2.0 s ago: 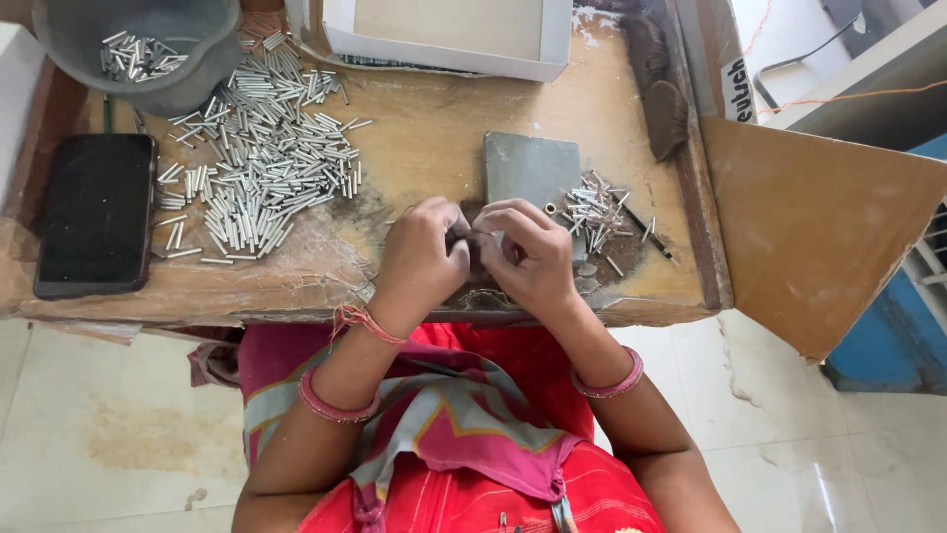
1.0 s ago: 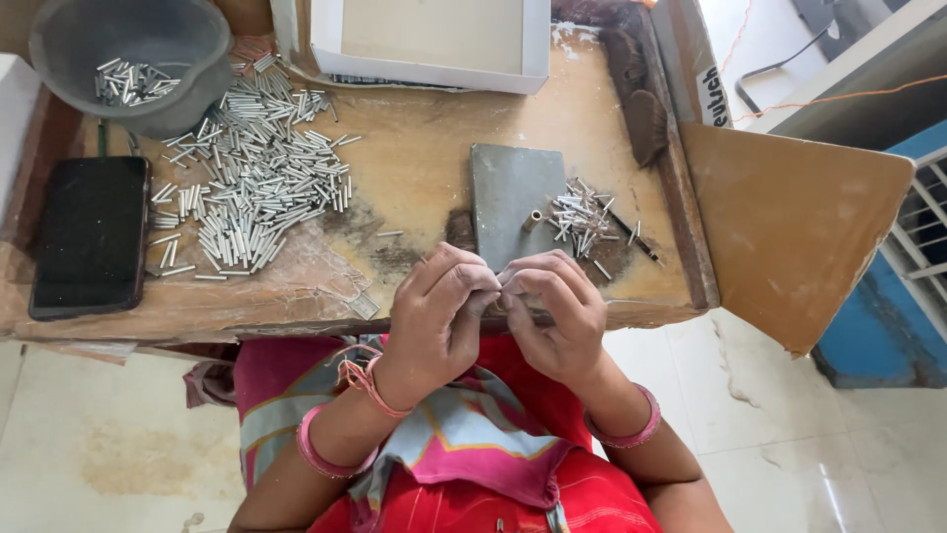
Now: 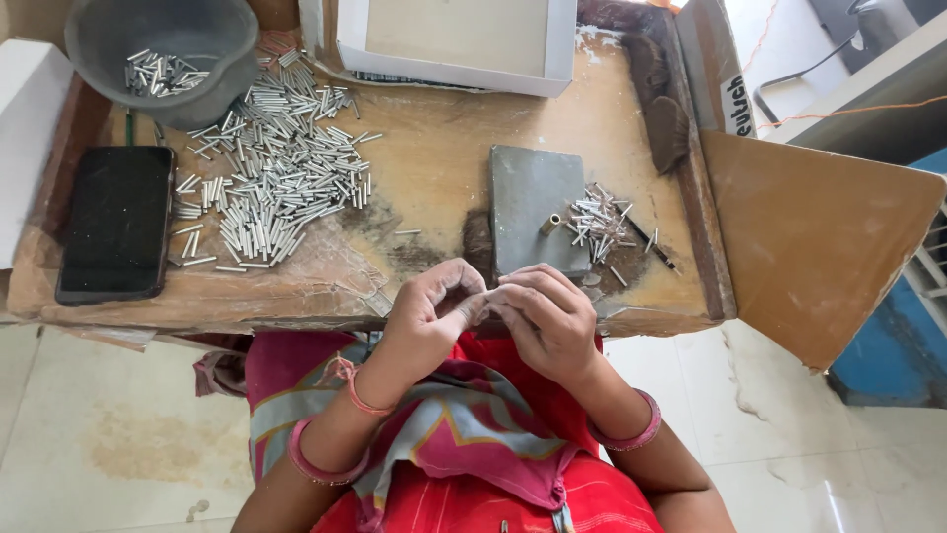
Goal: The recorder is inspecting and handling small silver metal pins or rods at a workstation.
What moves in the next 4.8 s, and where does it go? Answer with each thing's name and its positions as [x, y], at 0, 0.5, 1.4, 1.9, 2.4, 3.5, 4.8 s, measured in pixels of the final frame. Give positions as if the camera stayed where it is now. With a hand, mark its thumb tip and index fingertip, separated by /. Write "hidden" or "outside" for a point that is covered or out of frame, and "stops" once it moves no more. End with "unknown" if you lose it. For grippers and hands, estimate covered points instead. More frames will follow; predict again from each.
small silver metal pin: [407, 231] hidden hidden [528, 315] [527, 308] [541, 320] [557, 340]
left hand: [478, 296]/[473, 296] [426, 247]/[430, 237] [505, 322]/[517, 310] [513, 326]/[501, 322] [516, 324]/[504, 319] [527, 330]/[513, 325] [541, 346]/[528, 348]
right hand: [500, 304]/[501, 293] [505, 301]/[511, 295] [538, 325]/[525, 309] [547, 324]/[544, 320] [539, 322]/[535, 312] [545, 328]/[554, 318] [552, 350]/[560, 343]

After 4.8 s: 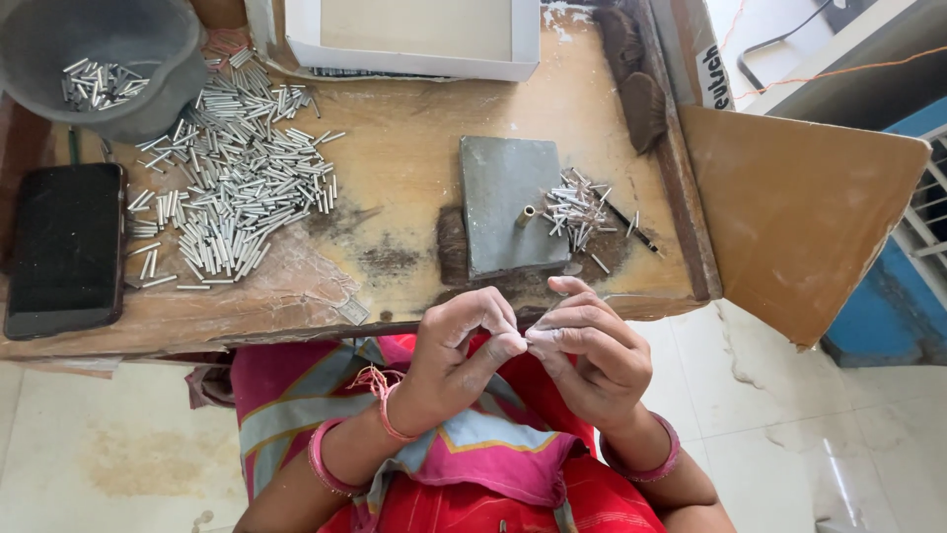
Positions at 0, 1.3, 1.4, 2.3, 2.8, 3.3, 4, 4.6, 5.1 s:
left hand: [520, 340]/[507, 343] [443, 223]/[451, 201] [448, 245]/[447, 232] [448, 283]/[446, 255] [442, 267]/[454, 244] [476, 324]/[481, 319] [414, 272]/[416, 259] [447, 264]/[445, 255] [465, 297]/[469, 293]
right hand: [531, 343]/[538, 336] [460, 285]/[455, 268] [462, 285]/[456, 266] [482, 308]/[479, 299] [484, 322]/[482, 310] [504, 325]/[494, 321] [464, 267]/[458, 255] [463, 259]/[463, 248] [491, 297]/[485, 295]

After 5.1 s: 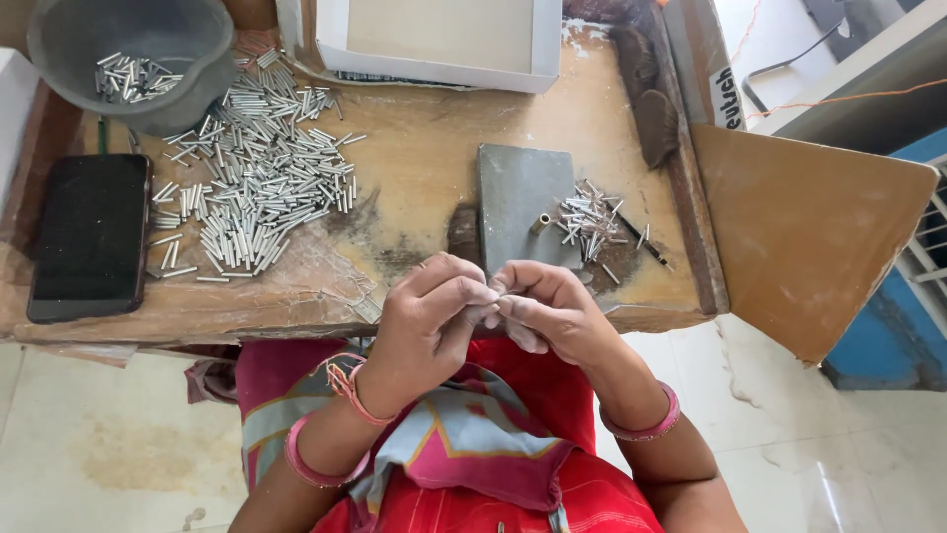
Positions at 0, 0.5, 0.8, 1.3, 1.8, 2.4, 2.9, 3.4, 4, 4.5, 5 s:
left hand: [481, 299]/[486, 294] [522, 284]/[520, 278] [538, 239]/[534, 221] [533, 247]/[529, 231] [534, 248]/[528, 235] [552, 265]/[547, 237] [519, 293]/[512, 299] [444, 259]/[456, 249] [338, 229]/[343, 226] [499, 294]/[504, 281] [495, 321]/[505, 301]
right hand: [503, 301]/[498, 299] [542, 281]/[545, 273] [561, 217]/[558, 216] [545, 238]/[543, 200] [550, 246]/[546, 212] [571, 238]/[568, 237] [557, 294]/[564, 276] [519, 303]/[521, 294] [522, 296]/[527, 290] [529, 287]/[520, 290] [522, 323]/[511, 306]

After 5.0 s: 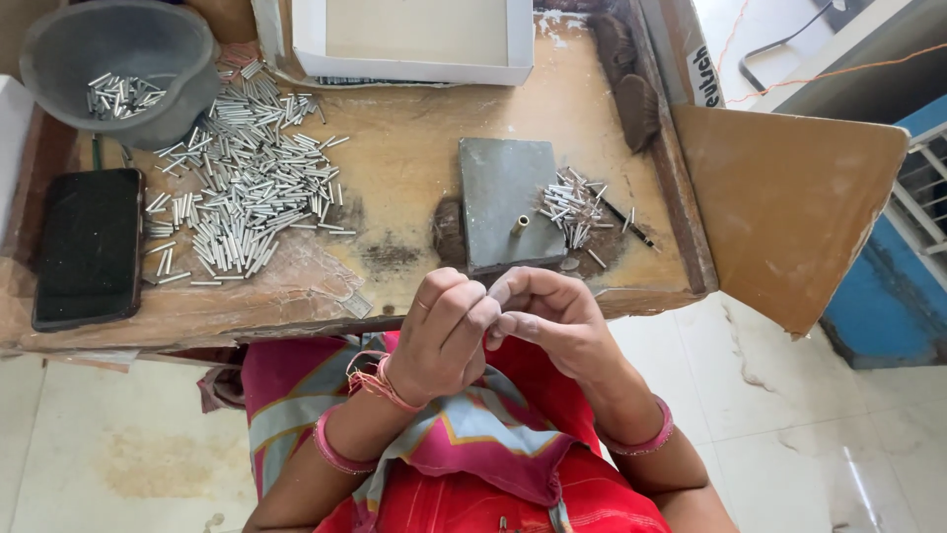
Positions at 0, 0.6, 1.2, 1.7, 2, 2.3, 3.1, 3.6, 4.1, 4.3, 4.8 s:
small silver metal pin: [503, 292] [505, 308] [503, 302] [509, 306] [514, 310] [513, 311] [513, 308] [530, 242] hidden hidden hidden
left hand: [485, 317]/[492, 297] [494, 314]/[484, 311] [496, 310]/[486, 307] [500, 312]/[490, 308] [502, 311]/[494, 312] [506, 315]/[494, 310] [508, 312]/[495, 312] [481, 246]/[476, 237] [464, 229]/[457, 222] [440, 199]/[457, 197] [441, 251]/[444, 237]
right hand: [513, 318]/[500, 302] [526, 312]/[526, 308] [519, 310]/[515, 300] [525, 310]/[518, 296] [529, 312]/[528, 300] [521, 313]/[530, 304] [523, 312]/[527, 307] [544, 242]/[549, 240] [562, 221]/[571, 208] [490, 259]/[487, 251] [464, 258]/[465, 248]

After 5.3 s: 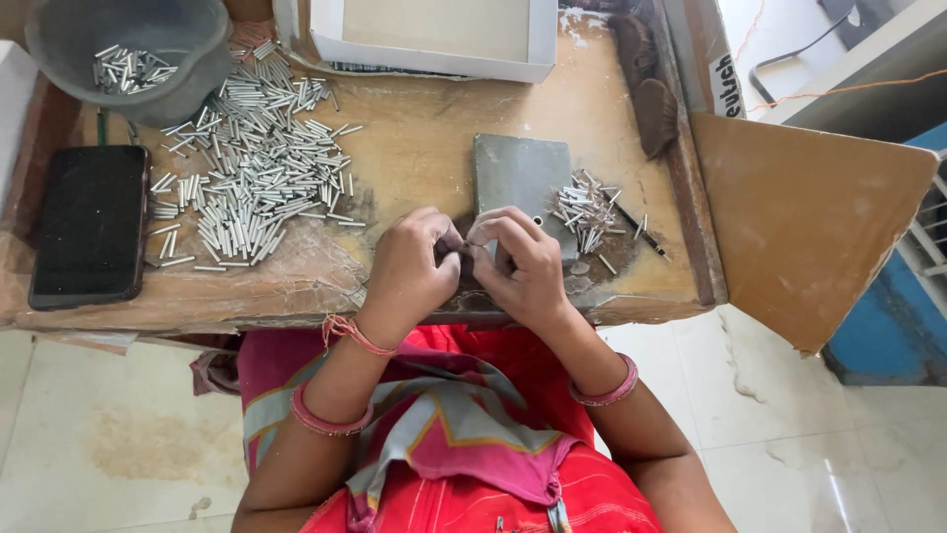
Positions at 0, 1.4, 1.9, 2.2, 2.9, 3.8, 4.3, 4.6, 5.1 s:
small silver metal pin: [352, 224] hidden hidden hidden [508, 286] [510, 294] [517, 301] [516, 304] [524, 309]
left hand: [453, 255]/[451, 245] [355, 232]/[361, 218] [464, 266]/[470, 256] [492, 284]/[497, 272] [492, 300]/[492, 293] [497, 302]/[485, 299] [499, 300]/[490, 302] [502, 302]/[492, 304] [501, 308]/[493, 311]
right hand: [479, 250]/[482, 241] [495, 291]/[498, 283] [505, 282]/[501, 276] [521, 277]/[511, 279] [525, 301]/[524, 293] [522, 301]/[514, 290] [527, 306]/[522, 281] [529, 307]/[526, 295] [529, 311]/[536, 306]

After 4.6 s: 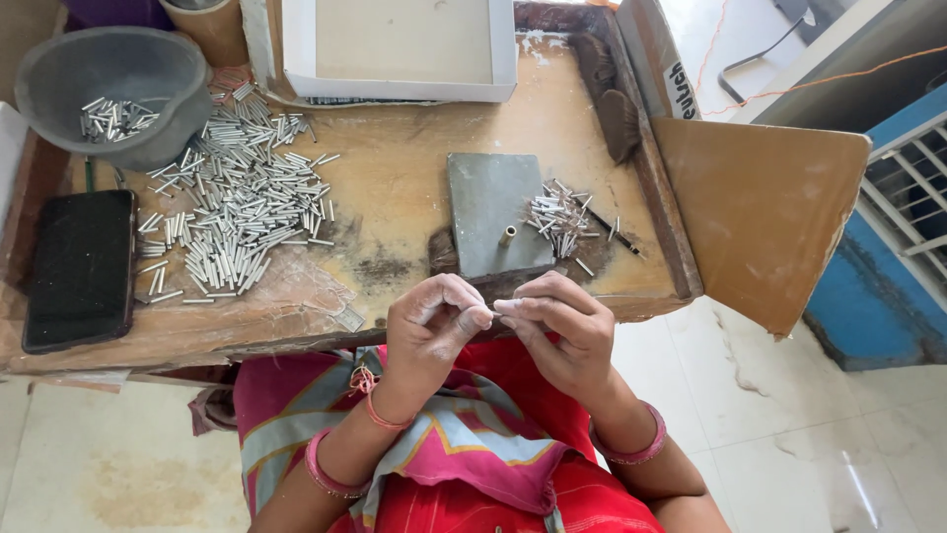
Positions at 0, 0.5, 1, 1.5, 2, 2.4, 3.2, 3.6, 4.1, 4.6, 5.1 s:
small silver metal pin: [493, 312] [499, 317] [496, 318] [500, 339] [494, 326] hidden hidden hidden hidden hidden hidden
left hand: [485, 312]/[476, 315] [485, 319]/[477, 321] [491, 323]/[477, 322] [494, 336]/[480, 343] [490, 327]/[476, 331] [502, 353]/[480, 350] [430, 223]/[445, 215] [440, 260]/[438, 252] [437, 286]/[434, 276] [460, 316]/[469, 283] [463, 308]/[455, 304]
right hand: [512, 315]/[506, 304] [510, 320]/[516, 313] [507, 322]/[514, 314] [511, 340]/[514, 336] [504, 329]/[509, 325] [515, 359]/[514, 346] [509, 255]/[506, 251] [458, 285]/[454, 266] [457, 287]/[453, 276] [486, 298]/[488, 296] [472, 334]/[474, 304]

